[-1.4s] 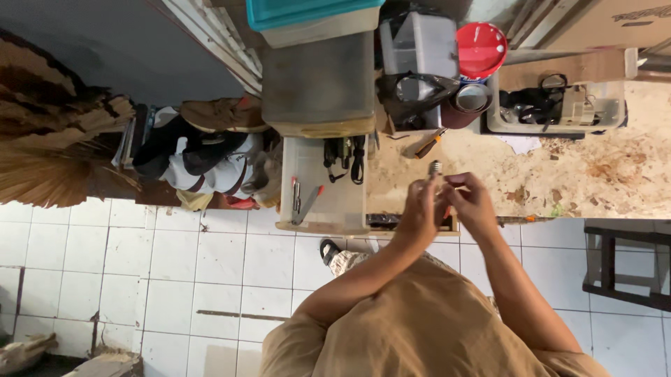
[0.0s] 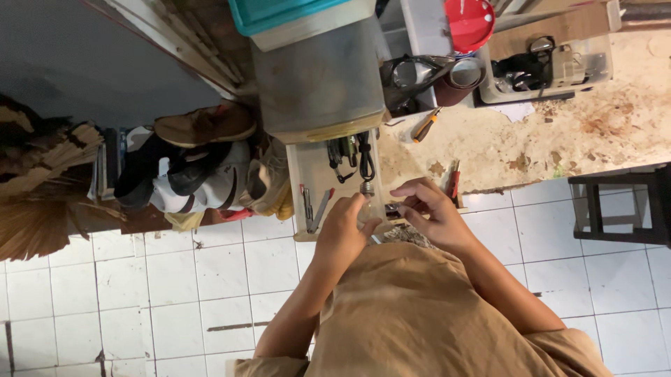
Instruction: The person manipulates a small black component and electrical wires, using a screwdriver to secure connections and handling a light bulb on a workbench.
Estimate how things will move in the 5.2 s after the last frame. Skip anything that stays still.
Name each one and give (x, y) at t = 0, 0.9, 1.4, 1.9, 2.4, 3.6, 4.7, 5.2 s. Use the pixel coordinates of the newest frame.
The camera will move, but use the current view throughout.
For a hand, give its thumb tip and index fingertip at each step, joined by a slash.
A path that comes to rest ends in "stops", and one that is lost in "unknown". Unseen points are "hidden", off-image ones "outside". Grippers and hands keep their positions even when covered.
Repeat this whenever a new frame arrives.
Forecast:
orange and black screwdriver: (425, 127) (425, 127) (425, 127) (432, 120) (468, 161) (303, 163) hidden (301, 150)
red-handled tool: (454, 181) (454, 181) (462, 170) (457, 169) (469, 164) (323, 158) hidden (316, 146)
left hand: (378, 222)/(367, 200) (457, 241)/(464, 225) (438, 157)/(435, 138) (437, 138)/(441, 125) (472, 188)/(472, 168) (317, 200)/(318, 184) (321, 164)/(314, 144) (290, 215)/(287, 196)
right hand: (406, 212)/(396, 195) (423, 228)/(415, 207) (446, 198)/(453, 175) (452, 182)/(454, 178) (467, 186)/(465, 177) (327, 174)/(330, 166) (321, 163)/(317, 140) (317, 162)/(317, 154)

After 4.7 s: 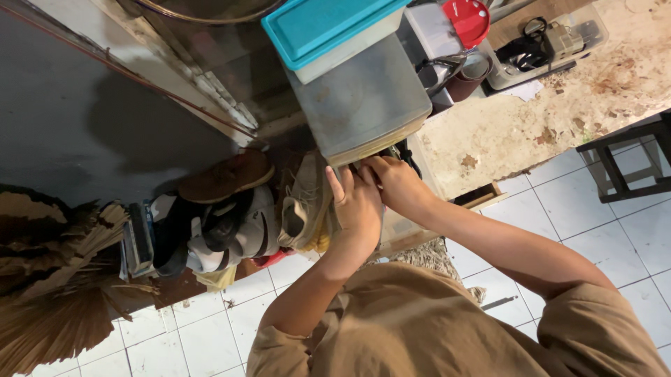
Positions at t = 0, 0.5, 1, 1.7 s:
translucent plastic drawer: (392, 215) (392, 215) (392, 215) (392, 192)
left hand: (369, 184)/(359, 167) (365, 238)/(360, 221) (371, 265)/(344, 221) (375, 254)/(353, 216)
right hand: (373, 183)/(365, 162) (368, 183)/(365, 175) (438, 212)/(443, 190) (442, 220)/(445, 199)

